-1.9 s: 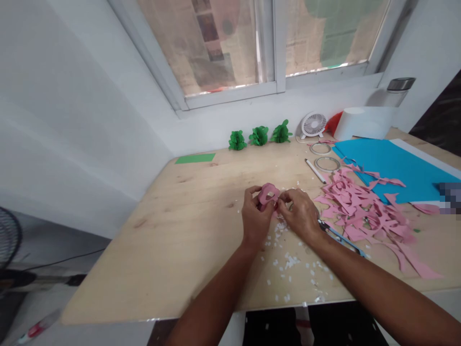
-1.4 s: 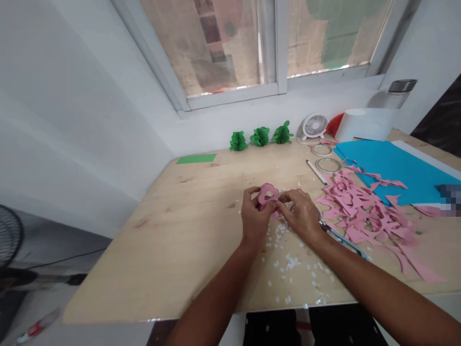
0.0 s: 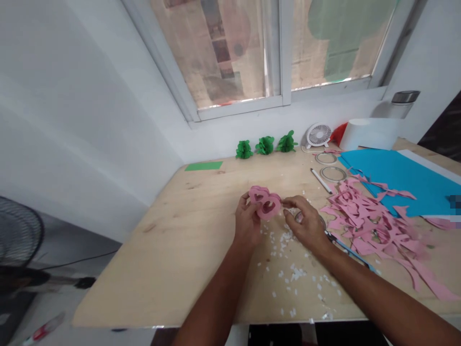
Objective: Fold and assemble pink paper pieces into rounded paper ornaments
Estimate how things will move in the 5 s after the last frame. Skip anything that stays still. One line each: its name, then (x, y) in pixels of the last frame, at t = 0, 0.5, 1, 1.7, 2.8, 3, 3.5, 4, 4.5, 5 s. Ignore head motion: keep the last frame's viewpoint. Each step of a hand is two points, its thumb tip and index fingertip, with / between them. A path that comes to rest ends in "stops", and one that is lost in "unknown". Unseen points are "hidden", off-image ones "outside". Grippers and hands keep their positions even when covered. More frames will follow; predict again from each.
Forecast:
left hand: (263, 202)/(255, 193) (264, 201)/(256, 192) (264, 201)/(255, 193) (265, 201)/(257, 193) (274, 204)/(259, 188) (275, 206)/(259, 186) (273, 204)/(259, 187) (274, 204)/(260, 187) (270, 201)/(263, 190) (268, 201)/(262, 193)
right hand: (287, 212)/(281, 205) (286, 214)/(277, 198) (283, 220)/(270, 208) (279, 223)/(269, 212) (277, 218)/(274, 213) (278, 216)/(275, 213) (282, 211)/(277, 210) (287, 205)/(282, 207) (284, 212)/(279, 212) (278, 219)/(273, 218)

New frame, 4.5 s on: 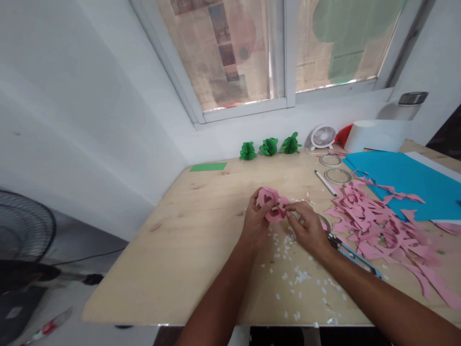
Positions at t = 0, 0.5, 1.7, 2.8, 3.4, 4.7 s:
left hand: (275, 202)/(267, 191) (272, 202)/(266, 194) (270, 200)/(272, 198) (270, 197)/(269, 195) (266, 198)/(267, 196) (282, 211)/(268, 194)
right hand: (288, 213)/(283, 214) (282, 220)/(276, 219) (278, 225)/(274, 223) (284, 221)/(278, 221) (284, 222)/(277, 221) (291, 210)/(289, 207)

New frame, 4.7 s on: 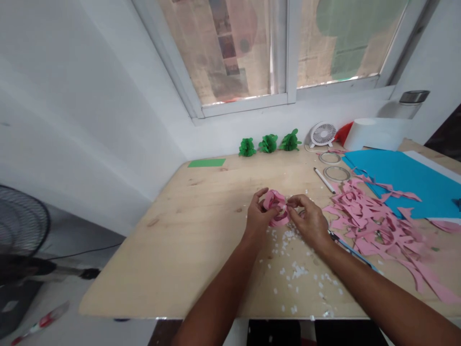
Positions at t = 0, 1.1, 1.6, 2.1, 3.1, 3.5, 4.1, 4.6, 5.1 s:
right hand: (290, 207)/(288, 204) (290, 209)/(286, 205) (288, 210)/(285, 206) (286, 211)/(284, 212) stops

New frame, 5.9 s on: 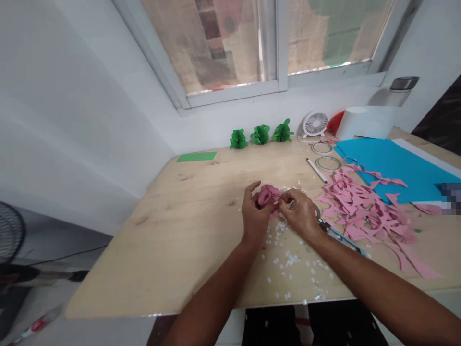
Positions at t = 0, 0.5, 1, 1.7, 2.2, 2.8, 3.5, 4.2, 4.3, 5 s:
pink layered paper ornament: (269, 198) (267, 197) (270, 198) (270, 198) (265, 198) (260, 193) (263, 195) (277, 209) (278, 209) (288, 203)
left hand: (276, 200)/(260, 184) (275, 198)/(258, 184) (277, 200)/(261, 185) (276, 199)/(261, 185) (269, 195)/(254, 183) (264, 191)/(248, 179) (265, 192)/(259, 185) (280, 206)/(276, 188) (280, 205)/(276, 188) (280, 205)/(283, 201)
right hand: (283, 201)/(281, 204) (280, 201)/(277, 203) (283, 200)/(281, 205) (282, 201)/(280, 204) (283, 200)/(283, 203) (280, 203)/(281, 211) (282, 199)/(278, 191) (280, 199)/(276, 194) (281, 198)/(278, 192) (286, 190)/(287, 184)

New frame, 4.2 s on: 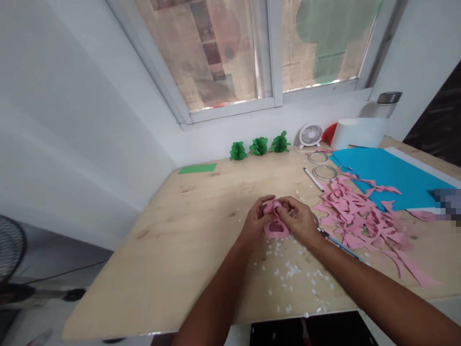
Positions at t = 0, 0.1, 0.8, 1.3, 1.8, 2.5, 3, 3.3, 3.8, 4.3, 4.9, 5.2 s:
pink layered paper ornament: (275, 219) (276, 219) (285, 213) (286, 210) (286, 211) (281, 210) (282, 213) (280, 214) (276, 222) stops
left hand: (278, 216)/(274, 198) (278, 215)/(274, 198) (278, 215)/(281, 211) (282, 215)/(282, 214) (280, 214)/(282, 215) (285, 222)/(283, 212) (271, 222)/(284, 208) (271, 210)/(277, 205) (270, 210)/(273, 205) (272, 209)/(267, 199) (273, 210)/(271, 205) (273, 210)/(271, 205)
right hand: (278, 209)/(274, 204) (279, 208)/(276, 202) (283, 200)/(284, 194) (285, 199)/(286, 192) (286, 198)/(286, 193) (284, 199)/(285, 194) (284, 200)/(284, 193) (281, 202)/(281, 195) (279, 212)/(274, 197) stops

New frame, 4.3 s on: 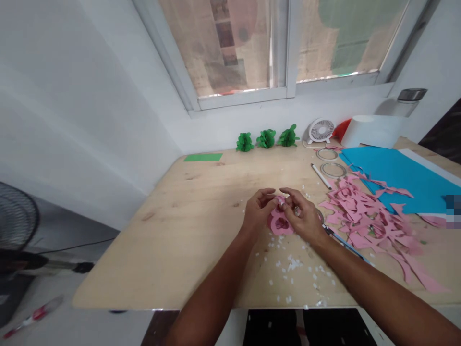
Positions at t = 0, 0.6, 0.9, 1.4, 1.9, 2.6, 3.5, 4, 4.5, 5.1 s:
left hand: (279, 202)/(274, 192) (280, 203)/(278, 199) (280, 204)/(277, 198) (281, 203)/(276, 197) (278, 204)/(276, 199) (280, 202)/(282, 203) (267, 199)/(269, 197) (265, 195)/(265, 193) (279, 204)/(276, 194) (277, 202)/(277, 196)
right hand: (285, 207)/(280, 191) (284, 208)/(279, 192) (284, 209)/(278, 193) (285, 209)/(279, 193) (285, 208)/(279, 193) (286, 209)/(278, 193) (286, 204)/(283, 188) (287, 204)/(283, 189) (286, 206)/(280, 190) (296, 197)/(288, 197)

